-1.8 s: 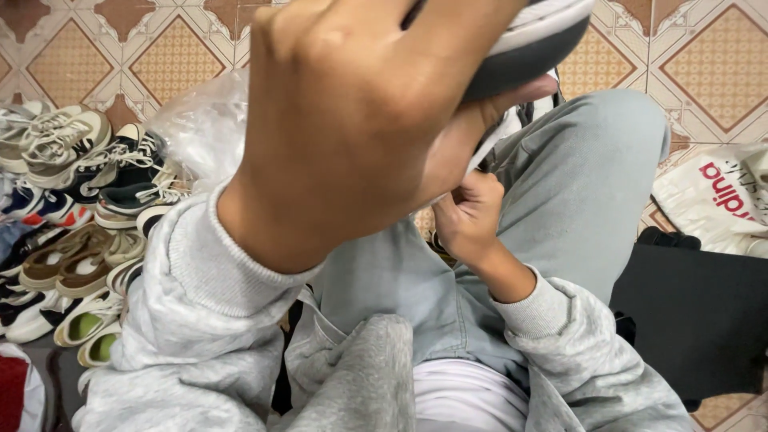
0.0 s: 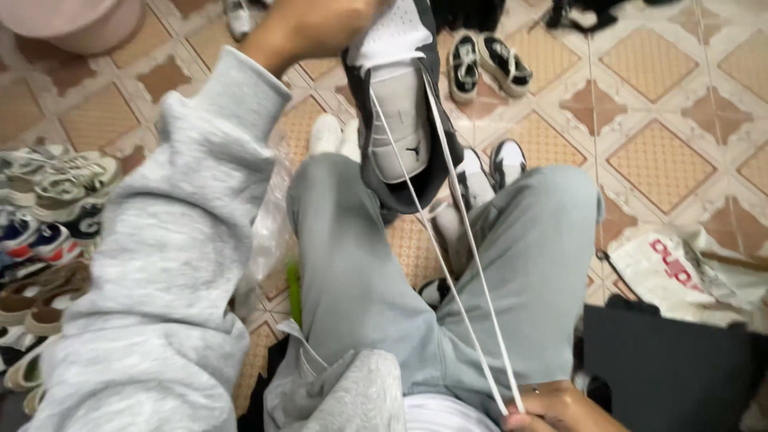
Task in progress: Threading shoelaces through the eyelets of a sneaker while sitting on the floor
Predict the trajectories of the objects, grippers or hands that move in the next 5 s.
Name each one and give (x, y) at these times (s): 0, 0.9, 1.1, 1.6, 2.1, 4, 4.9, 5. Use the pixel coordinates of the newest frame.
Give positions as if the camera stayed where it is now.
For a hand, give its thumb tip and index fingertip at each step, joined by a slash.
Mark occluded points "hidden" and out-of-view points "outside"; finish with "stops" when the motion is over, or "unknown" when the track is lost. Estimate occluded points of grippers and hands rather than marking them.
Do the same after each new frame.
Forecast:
black and white low-top sneaker: (398, 102) (434, 216) (434, 221) (427, 209) (423, 224) (420, 233) (423, 221) (423, 215)
white flat shoelace: (468, 270) (515, 335) (478, 365) (469, 384) (500, 379) hidden (456, 213) (455, 206)
left hand: outside/(373, 10) (431, 228)/(422, 217) (421, 218)/(428, 219) (438, 237)/(433, 246) (431, 313)/(464, 292) (254, 141)/(249, 85) (445, 155)/(425, 135) (445, 147)/(423, 134)
right hand: (509, 421)/outside outside outside outside outside unknown

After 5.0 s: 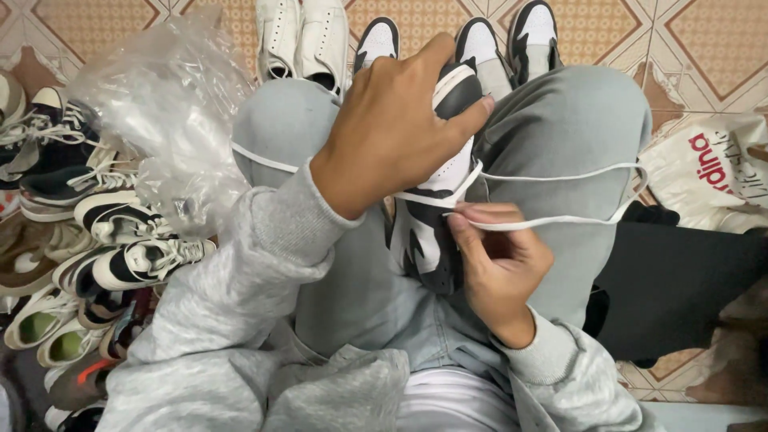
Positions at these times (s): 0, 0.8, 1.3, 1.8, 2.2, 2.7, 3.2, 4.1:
black and white low-top sneaker: (437, 180) (429, 187) (417, 185) (421, 185) (431, 185) (432, 185) (428, 184) (431, 194)
white flat shoelace: (484, 178) (470, 175) (467, 182) (470, 193) (470, 209) (466, 204) (455, 212) (446, 225)
left hand: (478, 102)/(444, 78) (456, 108)/(414, 80) (434, 127)/(399, 96) (427, 145)/(403, 107) (446, 156)/(437, 99) (392, 242)/(371, 218) (417, 249)/(416, 245) (407, 273)/(398, 262)
right hand: (453, 219)/(464, 217) (427, 237)/(430, 226) (422, 240)/(431, 232) (415, 246)/(416, 234) (423, 245)/(417, 225) (422, 239)/(419, 221) (445, 227)/(438, 242) (721, 280)/(735, 278)

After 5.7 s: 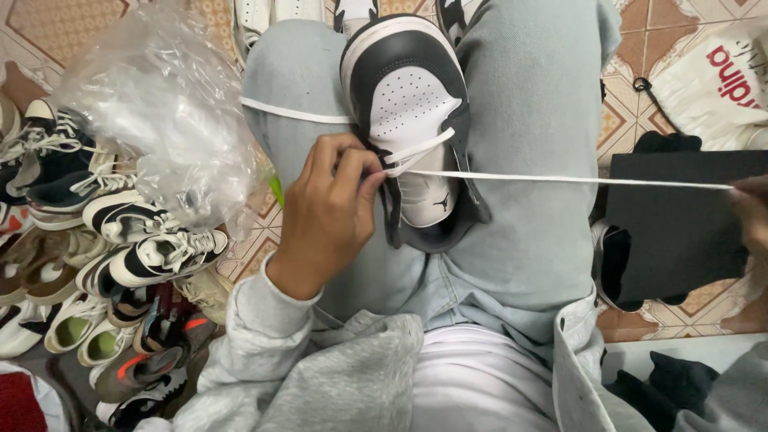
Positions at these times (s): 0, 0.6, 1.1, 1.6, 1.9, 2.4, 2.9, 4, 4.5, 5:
black and white low-top sneaker: (413, 132) (412, 129) (415, 126) (413, 115) (414, 119) (414, 120) (416, 116) (429, 122) stops
white flat shoelace: (426, 172) (415, 166) (416, 159) (442, 183) (446, 179) (446, 179) (448, 170) (486, 207) (518, 185) (509, 194)
left hand: (380, 173)/(373, 168) (368, 180)/(373, 174) (384, 222)/(403, 194) (548, 334)/(574, 325) (431, 261)/(433, 215) (400, 198)/(402, 171) (398, 177)/(394, 159) (455, 221)/(451, 213) (518, 256)/(508, 251) (476, 272)/(456, 286)
right hand: (720, 190)/(721, 184) (430, 179)/(442, 176) (464, 167)/(478, 173) (435, 216)/(458, 184) (436, 195)/(455, 143) (437, 181)/(447, 151) (446, 163)/(449, 170) (522, 239)/(530, 230) (506, 253)/(519, 232) (555, 275)/(539, 259)

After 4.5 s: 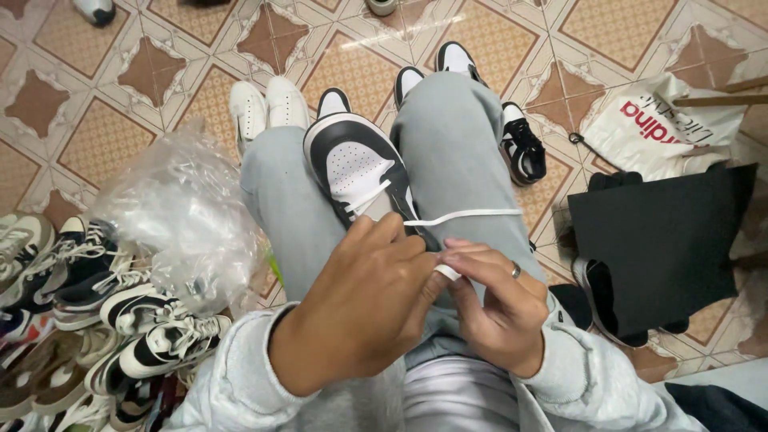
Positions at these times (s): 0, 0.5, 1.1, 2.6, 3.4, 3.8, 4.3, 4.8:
white flat shoelace: (432, 223) (424, 230) (405, 220) (393, 277) (338, 245) (341, 211) (381, 193) (380, 184)
left hand: (438, 278)/(434, 276) (402, 293)/(392, 307) (334, 237)/(337, 274) (337, 398)/(334, 374) (291, 317)/(267, 317) (244, 225)/(213, 223) (400, 210)/(395, 196) (396, 197)/(392, 189)
right hand: (444, 281)/(447, 261) (489, 297)/(468, 282) (512, 208)/(488, 192) (455, 176)/(442, 170) (411, 178)/(417, 182) (403, 172)/(412, 179) (419, 195)/(418, 186) (408, 204)/(409, 181)

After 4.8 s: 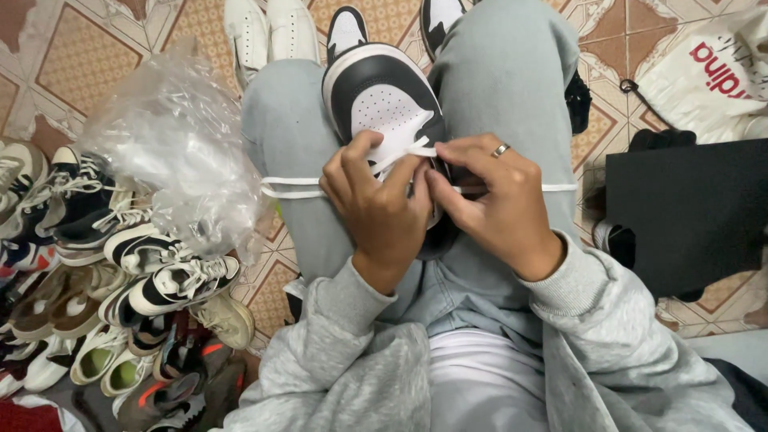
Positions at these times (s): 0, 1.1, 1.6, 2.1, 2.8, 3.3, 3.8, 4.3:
black and white low-top sneaker: (390, 134) (386, 158) (387, 166) (387, 165) (374, 137) (365, 130) (366, 140) (370, 145)
white flat shoelace: (406, 152) (386, 199) (377, 197) (372, 196) (393, 179) (408, 179) (400, 184) (398, 188)
left hand: (421, 165)/(418, 157) (255, 369)/(252, 367) unknown
right hand: (437, 177)/(440, 150) (435, 174)/(435, 153) (434, 176)/(433, 154) (431, 173)/(434, 149) (407, 195)/(429, 172) (425, 189)/(435, 191) (433, 188)/(442, 193) (437, 184)/(446, 182)

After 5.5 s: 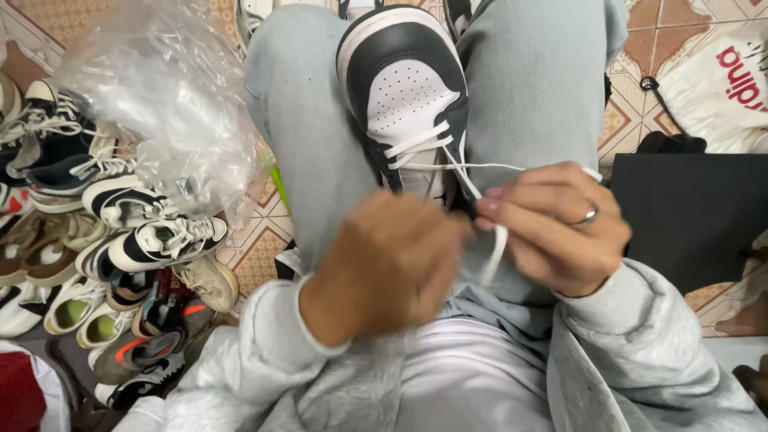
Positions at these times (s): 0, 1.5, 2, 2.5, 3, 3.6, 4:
black and white low-top sneaker: (406, 120) (406, 120) (441, 107) (433, 152) (424, 157) (419, 156) (419, 153)
white flat shoelace: (458, 170) hidden hidden (489, 129) (500, 133) stops
left hand: (451, 247)/(457, 234) (353, 72)/outside (426, 48)/(396, 23) (416, 68)/(410, 12) (428, 66)/(443, 74) (428, 72)/(445, 65) (429, 70)/(449, 64)

